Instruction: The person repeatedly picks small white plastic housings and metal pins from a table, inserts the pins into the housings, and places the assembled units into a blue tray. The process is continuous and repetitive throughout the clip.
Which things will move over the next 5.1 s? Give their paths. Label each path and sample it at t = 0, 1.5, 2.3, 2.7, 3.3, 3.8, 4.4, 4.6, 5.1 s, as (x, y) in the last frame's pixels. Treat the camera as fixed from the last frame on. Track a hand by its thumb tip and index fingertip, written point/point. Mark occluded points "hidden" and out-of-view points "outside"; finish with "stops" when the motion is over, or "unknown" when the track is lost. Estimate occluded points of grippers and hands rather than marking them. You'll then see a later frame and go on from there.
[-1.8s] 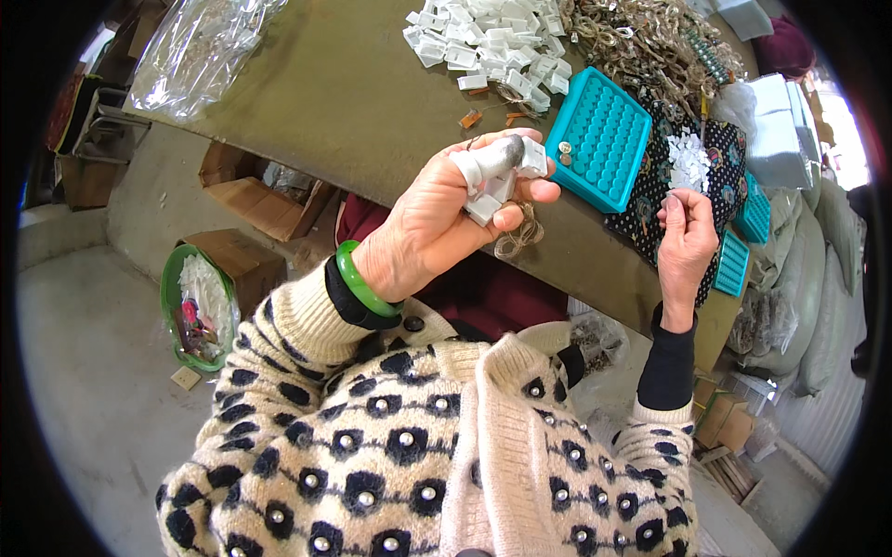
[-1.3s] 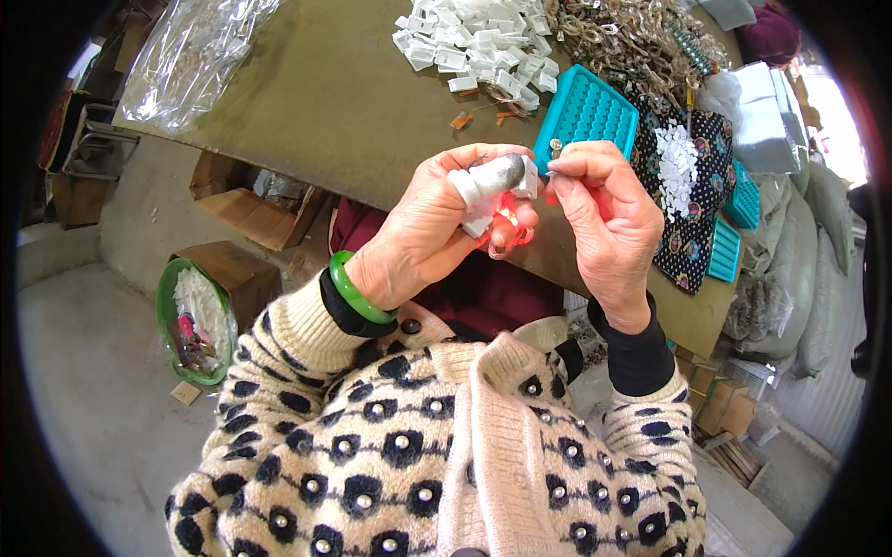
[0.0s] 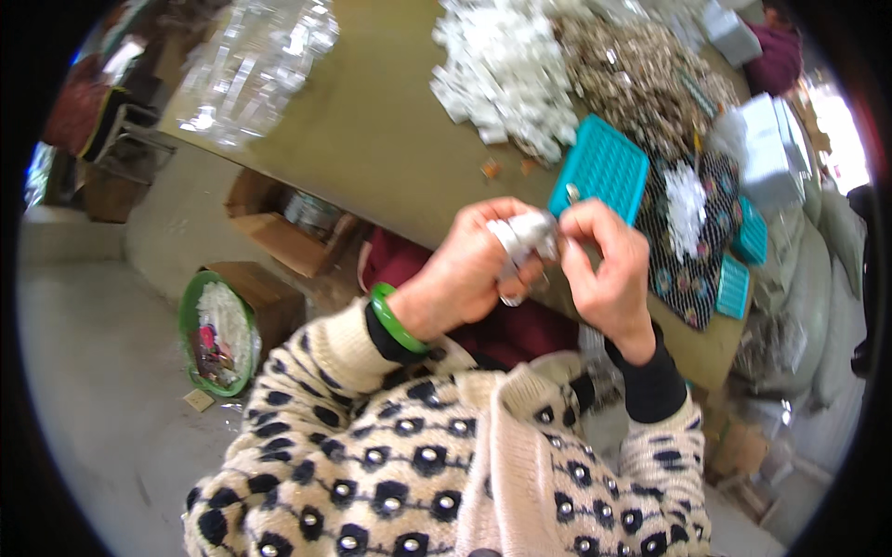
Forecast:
coiled light wire with small switch: hidden hidden (513, 195) (520, 222) (542, 232) (546, 261) (534, 220) (522, 230) (565, 234)
small orange strip: (489, 170) hidden (510, 193) (506, 204) (510, 210) (512, 225) hidden hidden hidden
left hand: (537, 217)/(544, 226) (485, 169)/(485, 155) (503, 210)/(503, 179) (498, 214)/(497, 194) (483, 202)/(490, 195) (487, 203)/(516, 217) (522, 172)/(526, 167) (524, 161)/(554, 143) (518, 118)/(523, 99)
right hand: (571, 237)/(571, 234) (555, 279)/(558, 274) (518, 201)/(517, 184) (517, 207)/(517, 191) (516, 216)/(521, 204) (530, 230)/(530, 228) (537, 228)/(540, 219) (529, 240)/(528, 228) (575, 210)/(571, 196)

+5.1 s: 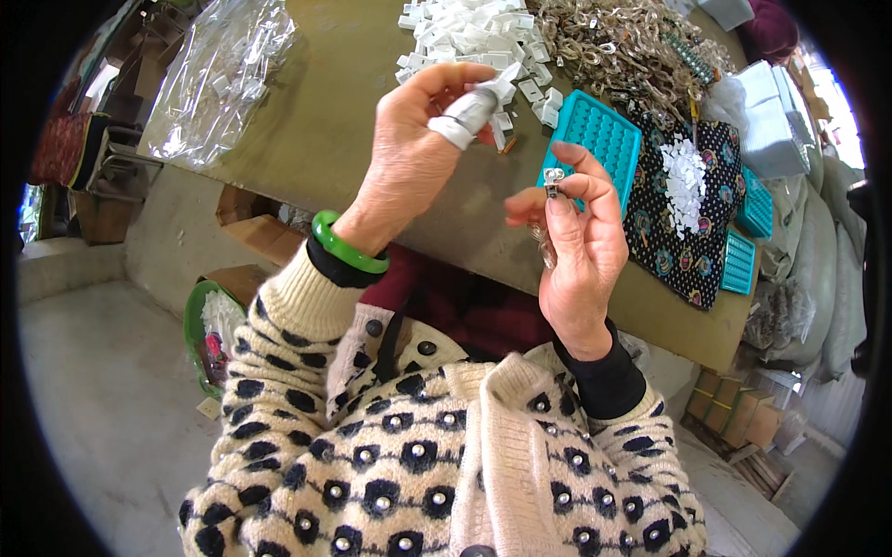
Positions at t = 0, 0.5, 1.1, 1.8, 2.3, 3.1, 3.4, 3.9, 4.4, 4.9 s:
white hinged plastic housing: (503, 84) (476, 118) (475, 135) (504, 159) (498, 154) (476, 166) (472, 154) (526, 209) (504, 203) (496, 198)
coiled light wire with small switch: (548, 223) (527, 173) (529, 189) (540, 234) (545, 230) (503, 195) (499, 213) (493, 244) (486, 274) (491, 263)
silver button battery: (557, 173) (557, 173) (557, 173) (557, 173) (557, 173) (557, 173) (557, 173) (557, 173) (569, 172) (578, 170)
left hand: (488, 100)/(493, 79) (459, 124)/(460, 100) (451, 155)/(469, 126) (487, 189)/(491, 153) (496, 189)/(492, 161) (457, 172)/(472, 156) (460, 171)/(475, 142) (502, 224)/(513, 204) (492, 217)/(504, 193) (495, 209)/(494, 196)
right hand: (557, 196)/(552, 181) (531, 139)/(530, 128) (527, 161)/(524, 144) (523, 186)/(528, 185) (527, 200)/(521, 187) (502, 197)/(515, 193) (508, 194)/(511, 182) (523, 224)/(510, 199) (559, 173)/(566, 167) (581, 172)/(584, 166)

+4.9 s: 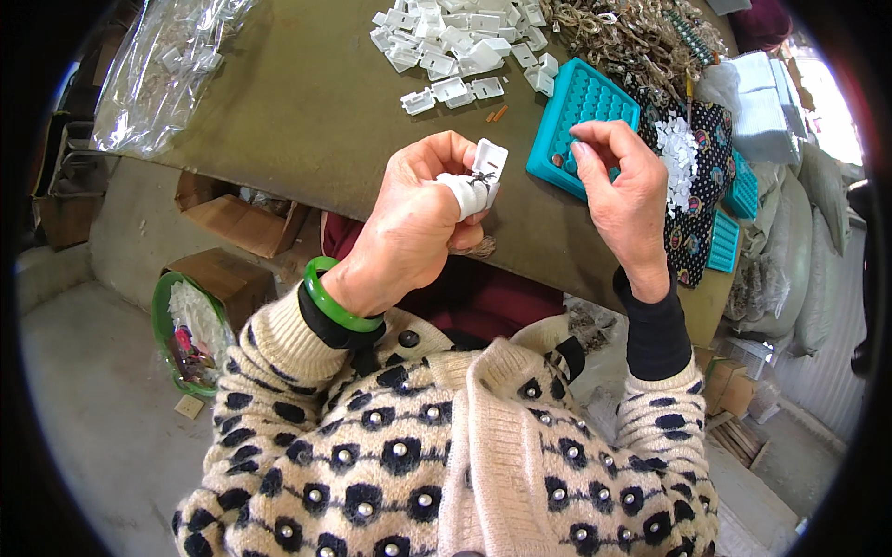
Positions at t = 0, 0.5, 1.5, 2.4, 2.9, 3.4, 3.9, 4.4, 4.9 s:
white hinged plastic housing: (486, 173) (513, 143) (533, 163) (488, 156) (475, 149) (460, 147) (461, 145) (507, 145) (518, 145)
coiled light wire with small switch: (481, 246) (496, 228) (513, 254) (492, 208) (484, 203) (474, 201) (474, 201) (522, 235) (521, 215)
empty teal tray: (585, 118) (585, 118) (585, 118) (646, 119) (782, 248) (725, 238) (720, 239) (726, 249) (726, 249)
silver button battery: (556, 160) (553, 159) (526, 173) hidden hidden hidden hidden hidden hidden
left hand: (486, 186)/(485, 171) (500, 167)/(509, 131) (521, 193)/(522, 161) (484, 170)/(483, 151) (472, 162)/(470, 145) (457, 160)/(453, 141) (458, 161)/(452, 139) (493, 162)/(502, 137) (509, 160)/(514, 142)
right hand: (577, 146)/(582, 140) (563, 169)/(563, 158) (530, 205)/(535, 179) (664, 171)/(669, 174) (785, 284)/(786, 285) (709, 233)/(710, 237) (705, 222)/(705, 237) (715, 201)/(708, 209) (618, 107)/(620, 98)

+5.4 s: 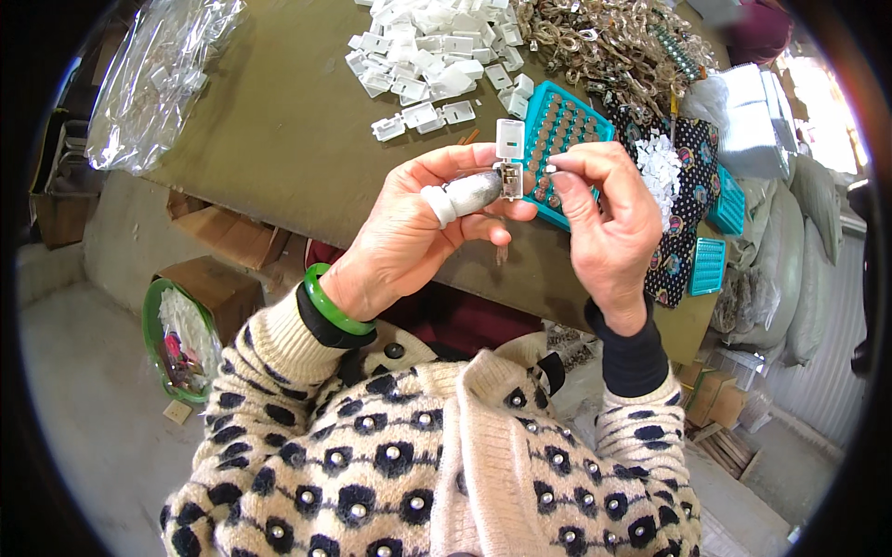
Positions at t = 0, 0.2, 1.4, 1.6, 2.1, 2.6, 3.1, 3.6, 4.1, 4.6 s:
white hinged plastic housing: (510, 159) (508, 164) (526, 197) (530, 223) (485, 211) (476, 215) (496, 196) (506, 211) (497, 223) (465, 202)
coiled light wire with small switch: (502, 248) (500, 248) (509, 260) (503, 264) (488, 272) (474, 279) (484, 283) hidden hidden hidden
silver button battery: (551, 168) (530, 169) (519, 220) hidden hidden hidden hidden hidden hidden hidden
left hand: (480, 172)/(504, 147) (477, 181)/(497, 154) (494, 222)/(506, 201) (497, 234)/(507, 232) (470, 231)/(476, 217) (454, 224)/(460, 213) (457, 202)/(485, 184) (471, 202)/(482, 191) (471, 209)/(470, 222) (426, 203)/(446, 179)
right hand: (559, 173)/(562, 166) (536, 175)/(546, 166) (532, 220)/(536, 216) (534, 240)/(547, 217) (494, 224)/(496, 187) (489, 189)/(475, 168) (519, 178)/(519, 157) (491, 230)/(502, 188) (483, 225)/(503, 194) (655, 229)/(653, 217)

